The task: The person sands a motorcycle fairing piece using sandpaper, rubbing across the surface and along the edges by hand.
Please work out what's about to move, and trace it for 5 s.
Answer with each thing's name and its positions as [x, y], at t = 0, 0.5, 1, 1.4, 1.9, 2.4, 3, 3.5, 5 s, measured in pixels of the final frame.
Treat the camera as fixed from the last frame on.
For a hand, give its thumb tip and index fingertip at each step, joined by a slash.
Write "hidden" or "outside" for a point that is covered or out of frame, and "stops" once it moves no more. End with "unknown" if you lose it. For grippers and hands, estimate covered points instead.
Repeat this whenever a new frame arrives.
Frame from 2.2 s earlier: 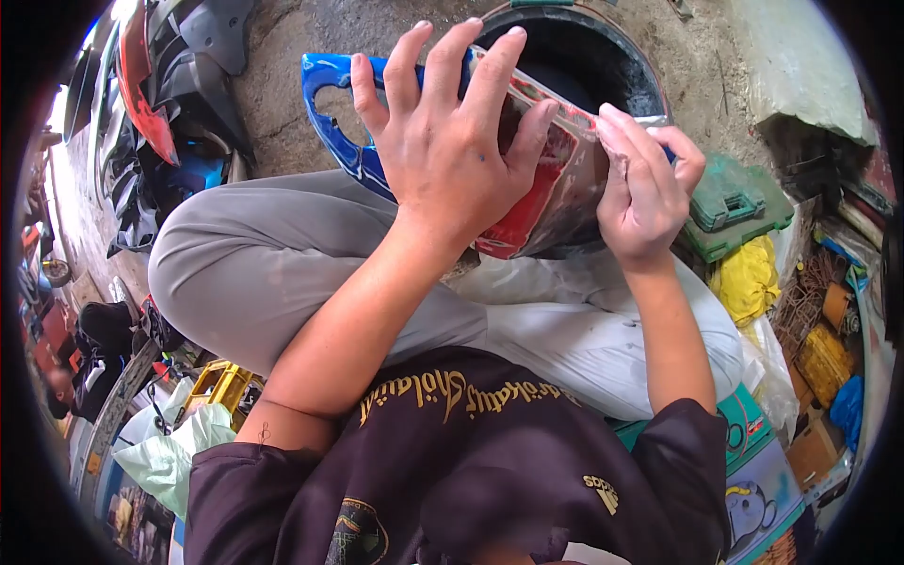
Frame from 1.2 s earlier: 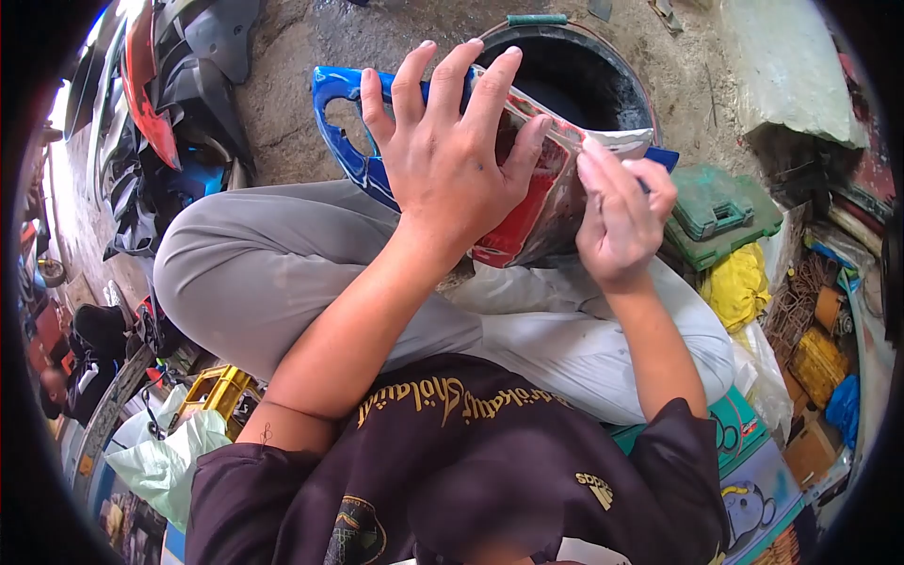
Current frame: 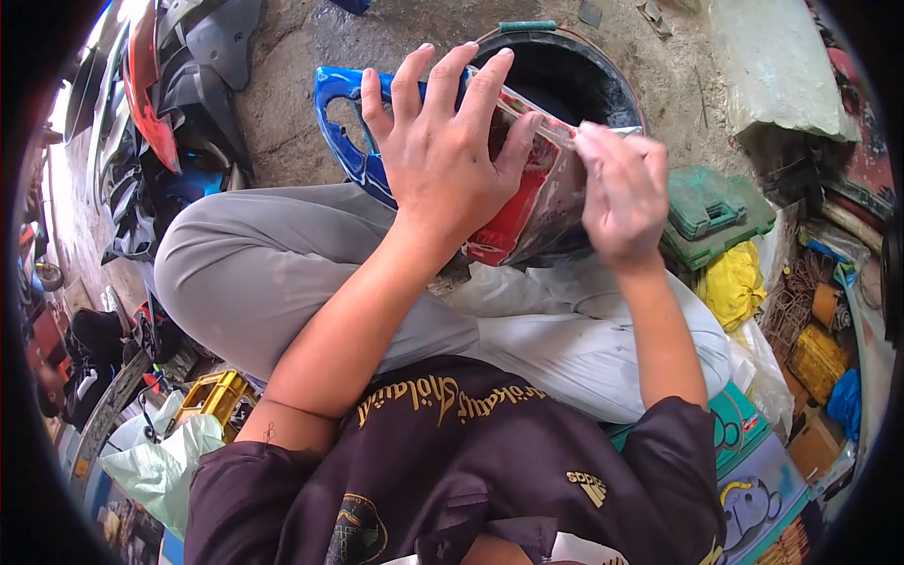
small reddish sandpaper piece: [582, 137] [586, 138] [584, 140] [572, 146] [585, 141] [575, 146] [570, 159] [580, 142] [562, 125]
right hand: [581, 159]/[576, 142] [579, 158]/[575, 140] [580, 154]/[578, 138] [569, 167]/[567, 153] [579, 155]/[576, 140] [576, 164]/[574, 149] [566, 164]/[567, 146] [576, 154]/[570, 130] [568, 143]/[559, 123]

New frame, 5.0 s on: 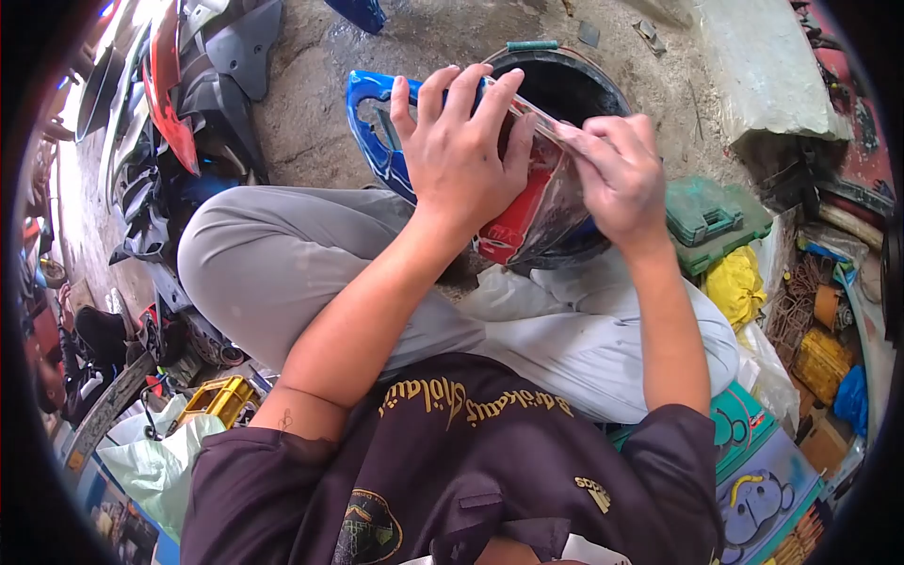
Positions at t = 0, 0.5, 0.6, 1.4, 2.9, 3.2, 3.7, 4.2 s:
small reddish sandpaper piece: [565, 130] [560, 121] [568, 125] [575, 153] [580, 131] [589, 134] [610, 139] [593, 154]
left hand: [522, 117]/[515, 75] [523, 118]/[518, 79] [522, 119]/[518, 79] [521, 119]/[520, 79] [520, 120]/[519, 77] [520, 120]/[519, 77] [541, 135]/[534, 110] [572, 196]/[562, 169]
right hand: [570, 146]/[562, 128] [568, 139]/[559, 122] [573, 140]/[564, 123] [582, 157]/[575, 140] [580, 163]/[581, 126] [579, 158]/[576, 126] [600, 167]/[598, 126] [597, 183]/[636, 144]

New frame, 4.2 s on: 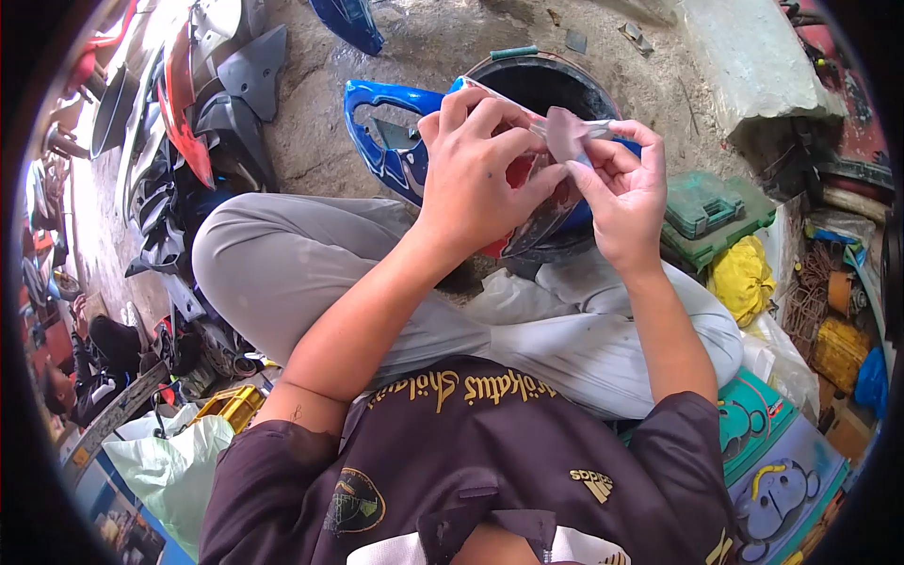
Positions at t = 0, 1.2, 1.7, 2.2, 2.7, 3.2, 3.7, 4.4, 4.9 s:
blue and red motorcycle fairing: [520, 172] [525, 217] [507, 179] [513, 181] stops
small reddish sandpaper piece: [565, 136] [604, 172] [596, 134] [562, 125] [565, 111] [562, 118] stops
left hand: [550, 177]/[537, 152] [550, 179]/[565, 156] [508, 127]/[503, 94] [514, 134]/[509, 99] [510, 134]/[510, 100] stops
right hand: [572, 163]/[606, 122] [621, 159]/[598, 134] [583, 132]/[581, 113] [568, 147]/[554, 123] [578, 146]/[555, 122] [574, 156]/[549, 131] [573, 148]/[550, 126] stops

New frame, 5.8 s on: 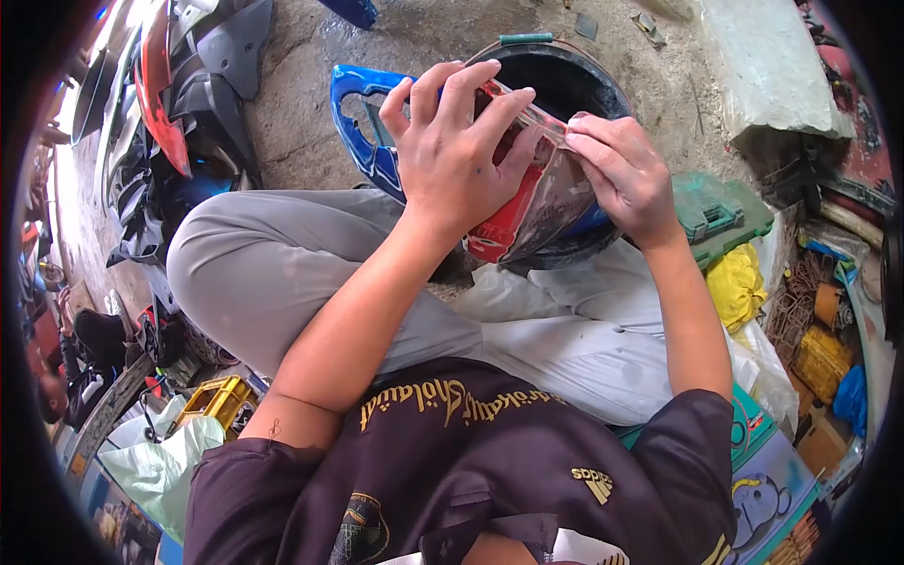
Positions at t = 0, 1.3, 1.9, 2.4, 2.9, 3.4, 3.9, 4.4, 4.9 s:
small reddish sandpaper piece: [581, 120] [574, 132] [575, 124] [562, 141] [578, 119] [582, 121] [579, 121] [595, 136] [580, 127]
right hand: [583, 159]/[572, 135] [581, 168]/[564, 143] [580, 158]/[565, 137] [573, 178]/[554, 155] [571, 161]/[558, 140] [583, 157]/[567, 136] [580, 156]/[564, 132] [569, 165]/[572, 125] [570, 164]/[572, 114]

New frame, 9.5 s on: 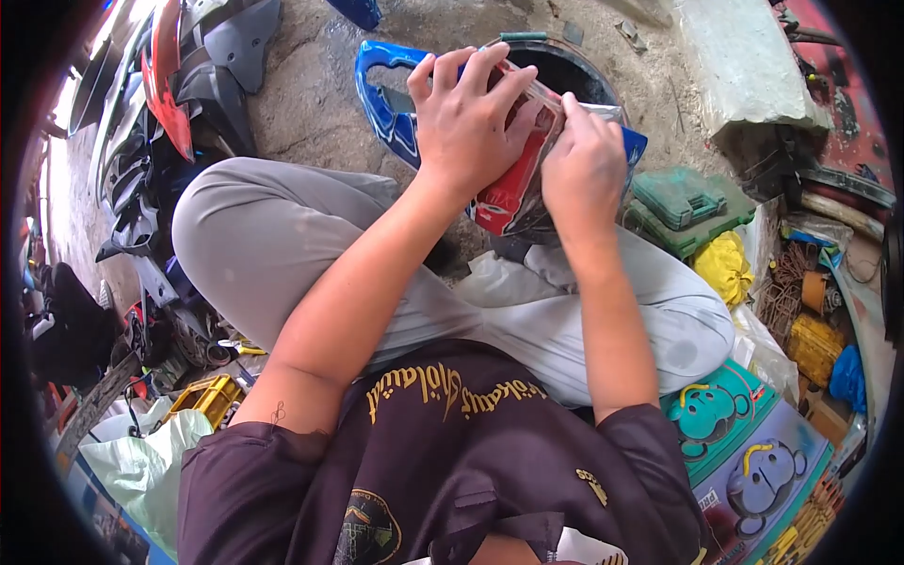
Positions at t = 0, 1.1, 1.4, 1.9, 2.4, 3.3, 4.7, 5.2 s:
right hand: [568, 129]/[566, 94] [577, 135]/[579, 101] [572, 138]/[574, 102] [584, 133]/[584, 98] [575, 140]/[576, 105] [578, 124]/[571, 97] stops

